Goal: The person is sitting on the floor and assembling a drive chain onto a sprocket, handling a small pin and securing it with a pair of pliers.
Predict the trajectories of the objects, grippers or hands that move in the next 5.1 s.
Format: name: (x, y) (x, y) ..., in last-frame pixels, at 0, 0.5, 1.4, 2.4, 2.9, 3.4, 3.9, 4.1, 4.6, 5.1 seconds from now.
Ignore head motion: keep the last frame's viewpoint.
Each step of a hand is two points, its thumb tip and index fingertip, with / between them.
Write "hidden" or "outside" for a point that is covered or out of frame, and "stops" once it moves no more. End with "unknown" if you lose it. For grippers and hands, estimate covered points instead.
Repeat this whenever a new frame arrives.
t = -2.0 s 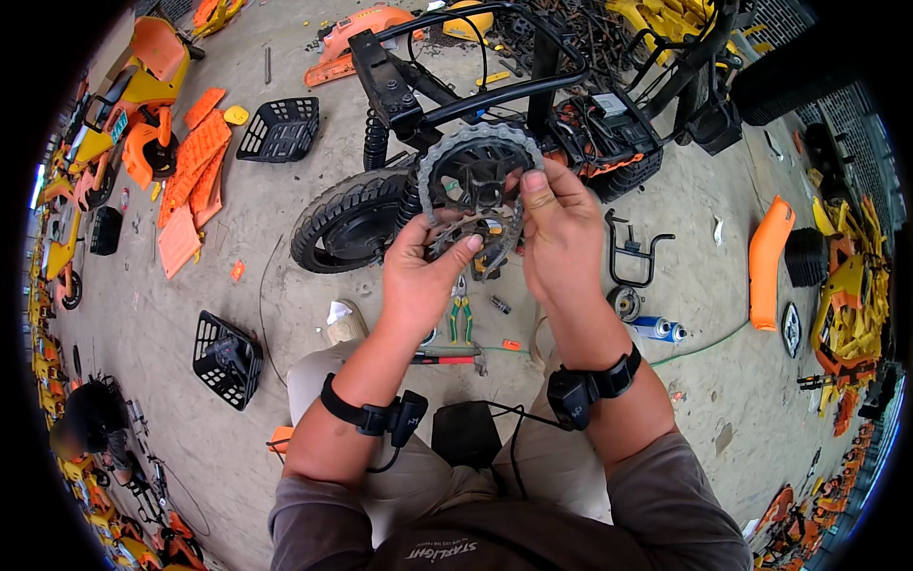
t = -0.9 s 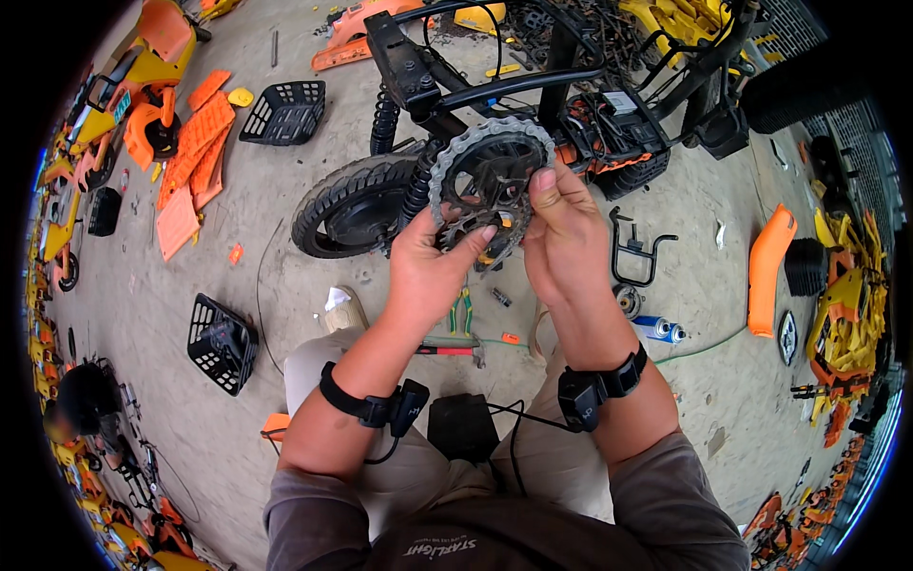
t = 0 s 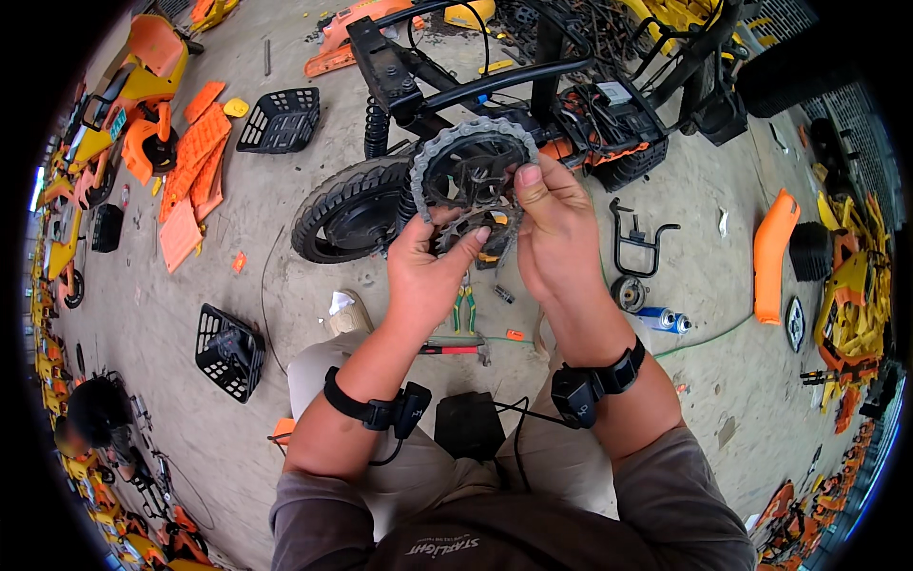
large black sprocket: (474, 171) (477, 168) (463, 181) stops
grey drive chain: (471, 127) (476, 124) (465, 142) (457, 142) (459, 139) (453, 142) (454, 145) (458, 139) stops
small metal sprocket: (479, 233) (480, 235) (470, 233) (467, 239) stops
left hand: (479, 236)/(467, 213) (480, 234)/(466, 210) (474, 238)/(463, 219) (470, 244)/(460, 224) (472, 242)/(458, 222) (467, 241)/(451, 227) (464, 238)/(445, 217) (467, 240)/(448, 211) (467, 245)/(442, 203) (465, 249)/(454, 218)
right hand: (528, 164)/(511, 157) (530, 162)/(511, 157) (514, 172)/(496, 174) (501, 176)/(485, 174) (503, 175)/(486, 173) (498, 176)/(484, 176) (504, 174)/(486, 173) stops

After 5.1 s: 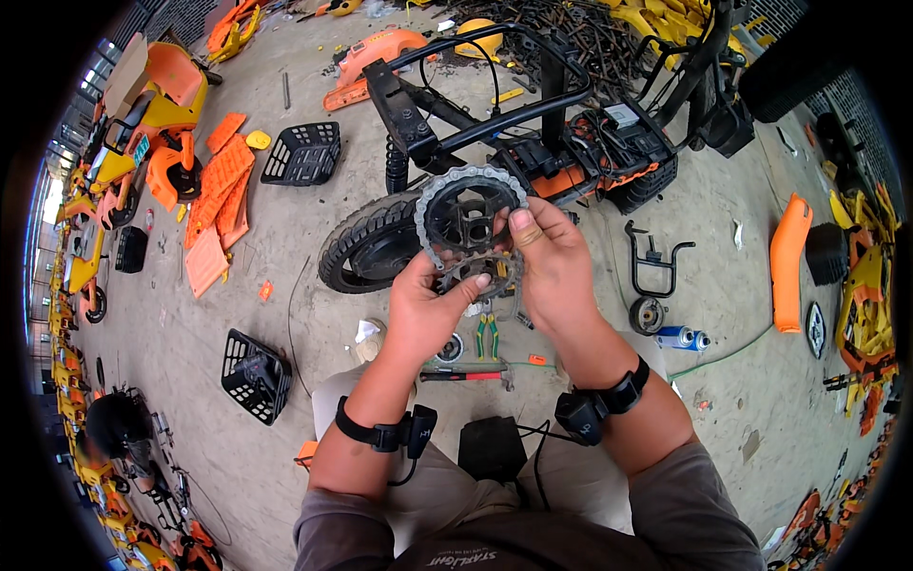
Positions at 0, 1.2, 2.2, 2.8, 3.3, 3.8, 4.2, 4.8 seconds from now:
large black sprocket: (471, 216) (483, 202) (463, 221) (459, 223) (452, 229) (468, 220) (469, 219) (456, 232)
grey drive chain: (469, 174) (483, 160) (458, 184) (453, 189) (443, 201) (459, 191) (462, 192) (449, 203)
small metal sprocket: (481, 274) (476, 269) (468, 275) (465, 269) (460, 273) (469, 267) stops
left hand: (483, 279)/(471, 251) (477, 274)/(469, 250) (471, 272)/(466, 262) (474, 267)/(468, 256) (462, 269)/(458, 255) (474, 272)/(462, 257) stops
right hand: (516, 210)/(498, 210) (528, 197)/(510, 194) (510, 208)/(492, 204) (508, 210)/(490, 207) (504, 212)/(486, 206) (519, 207)/(498, 197) (515, 212)/(498, 199) (503, 218)/(487, 205)

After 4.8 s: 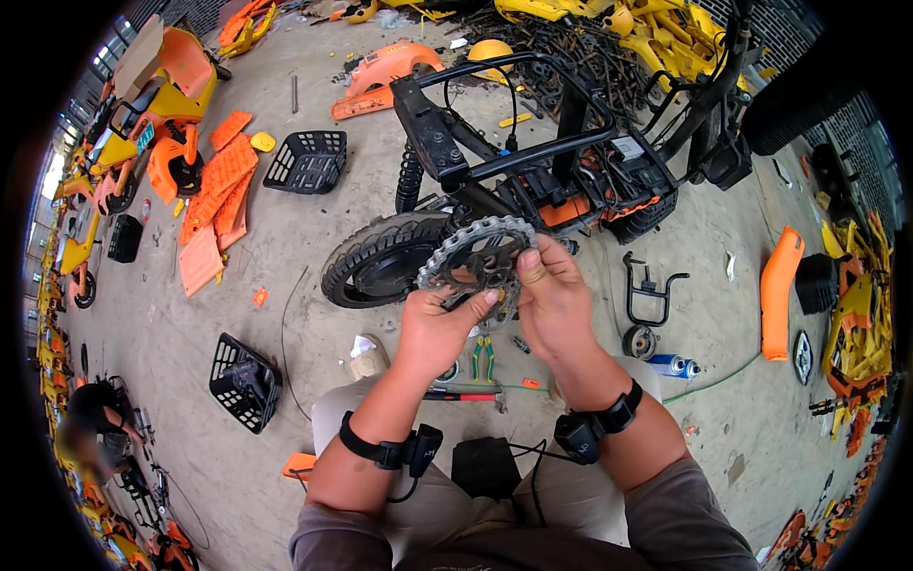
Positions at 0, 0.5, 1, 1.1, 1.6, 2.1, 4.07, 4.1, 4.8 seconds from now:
large black sprocket: (478, 258) (476, 257) (474, 245) (474, 243) (469, 245) (461, 245) (441, 248) (441, 247) (427, 261)
grey drive chain: (472, 230) (473, 225) (473, 211) (473, 209) (467, 210) (461, 207) (436, 216) (436, 214) (425, 227)
small metal sprocket: (486, 298) (485, 296) (481, 291) (481, 291) (477, 289) (469, 286) (454, 289) (454, 288) (445, 304)
left hand: (495, 297)/(492, 280) (493, 291)/(487, 276) (486, 284)/(487, 269) (486, 283)/(488, 270) (481, 281)/(482, 268) (477, 279)/(473, 269) (461, 282)/(462, 268) (461, 283)/(461, 268) (452, 299)/(441, 268)
right hand: (527, 249)/(510, 235) (523, 248)/(507, 242) (520, 239)/(504, 234) (520, 240)/(503, 233) (514, 243)/(499, 232) (508, 241)/(492, 230) (493, 263)/(476, 226) (492, 265)/(477, 226) (474, 291)/(462, 263)

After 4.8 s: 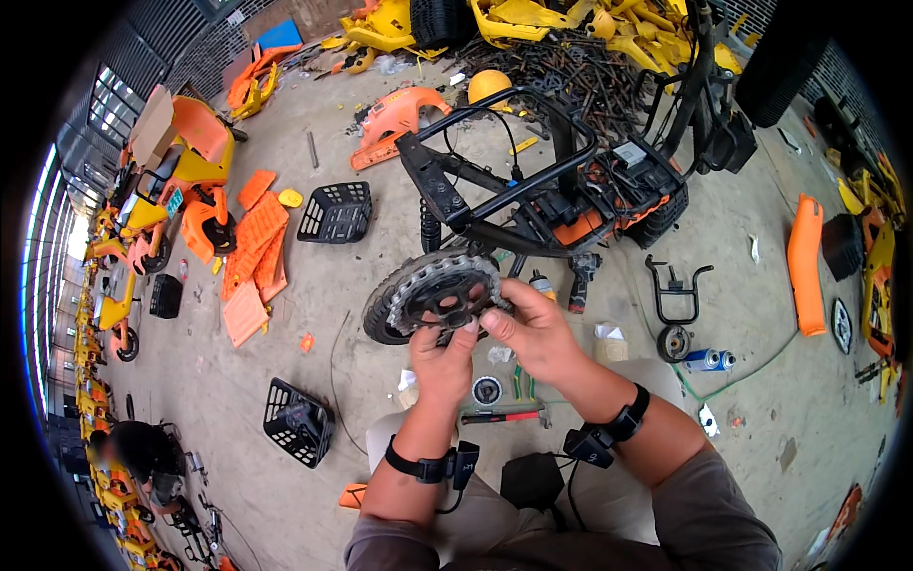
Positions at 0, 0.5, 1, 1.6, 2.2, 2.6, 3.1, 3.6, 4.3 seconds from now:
large black sprocket: (445, 294) (457, 287) (474, 255) (461, 317) (447, 328) (452, 326) (458, 325) stops
grey drive chain: (439, 266) (451, 263) (470, 226) (463, 301) (446, 306) (452, 299) (458, 298) stops
small metal sprocket: (465, 328) (471, 317) (487, 296) (497, 326) (497, 334) (509, 339) (514, 338) stops
left hand: (472, 323)/(459, 298) (481, 312)/(471, 288) (489, 314)/(457, 268) (476, 338)/(446, 292) (466, 345)/(442, 323) (459, 335)/(435, 305) (461, 332)/(443, 307) (465, 340)/(445, 311) (463, 339)/(444, 303)
right hand: (486, 314)/(475, 292) (486, 297)/(478, 289) (501, 268)/(494, 260) (495, 315)/(498, 300) (492, 320)/(490, 300) (507, 323)/(495, 298) (518, 318)/(502, 295) (517, 318)/(505, 301) (519, 316)/(509, 300)

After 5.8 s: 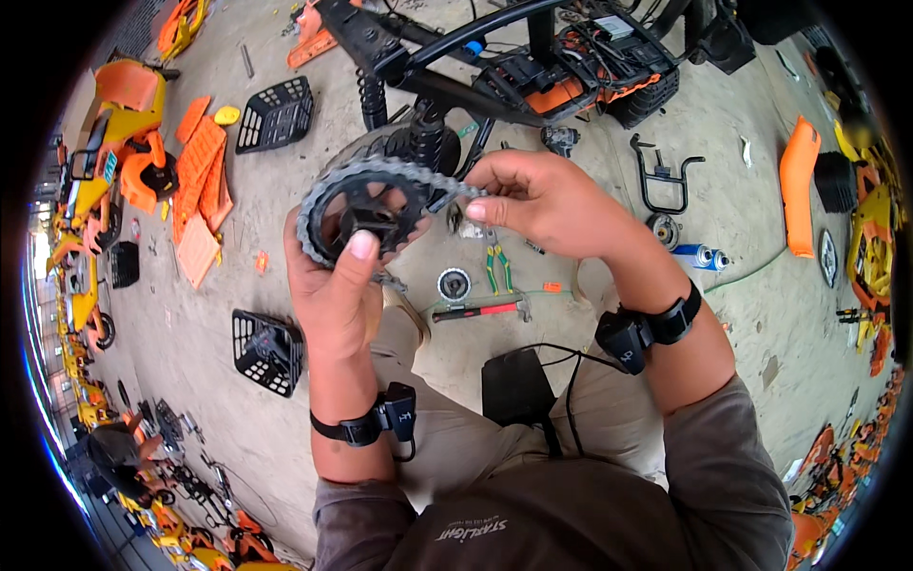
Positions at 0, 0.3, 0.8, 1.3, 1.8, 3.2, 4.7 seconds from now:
large black sprocket: (365, 217) (388, 236) (365, 276) (323, 284) (318, 220) (286, 222) (287, 221)
grey drive chain: (362, 167) (390, 205) (368, 263) (338, 279) (315, 194) (307, 168) (304, 164)
small freewheel sprocket: hidden hidden (421, 177) hidden hidden (378, 210) (390, 183)
left hand: (367, 235)/(343, 189) (416, 262)/(377, 215) (396, 295)/(371, 253) (343, 301)/(311, 271) (341, 237)/(318, 207) (281, 239)/(250, 205) (276, 241)/(249, 208)
right hand: (474, 210)/(472, 196) (474, 218)/(469, 201) (498, 236)/(501, 232) (482, 212)/(483, 200) (493, 252)/(502, 250) (402, 190)/(378, 182) (418, 168)/(392, 161)

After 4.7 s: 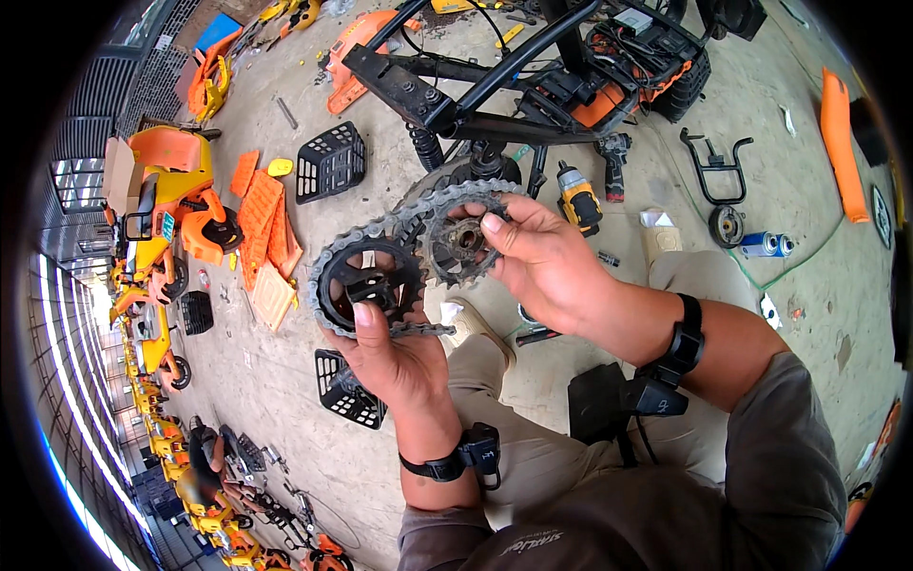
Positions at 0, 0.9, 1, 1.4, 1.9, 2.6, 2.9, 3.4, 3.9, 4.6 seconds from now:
large black sprocket: (368, 284) (361, 302) (362, 303) (369, 290) (419, 251) (434, 240) (431, 237) (428, 240) (428, 240) (461, 285)
grey drive chain: (374, 228) (372, 242) (371, 243) (374, 233) (411, 192) (430, 176) (426, 174) (423, 177) (425, 179) (506, 218)
small freewheel sprocket: (462, 241) (456, 235) (456, 238) (468, 231) (508, 209) (530, 181) (526, 184) (524, 183) (526, 191) hidden
left hand: (362, 306)/(327, 273) (361, 339)/(315, 296) (363, 337)/(317, 294) (364, 321)/(325, 285) (428, 269)/(393, 224) (440, 251)/(421, 208) (438, 249)/(419, 210) (434, 248)/(413, 212) (435, 252)/(415, 212) (502, 309)/(438, 253)
right hand: (485, 216)/(458, 213) (482, 219)/(458, 203) (482, 220)/(457, 205) (497, 214)/(467, 200) (534, 188)/(514, 164) (546, 170)/(526, 146) (543, 171)/(521, 147) (543, 173)/(523, 150) (545, 179)/(523, 157) (553, 205)/(516, 202)

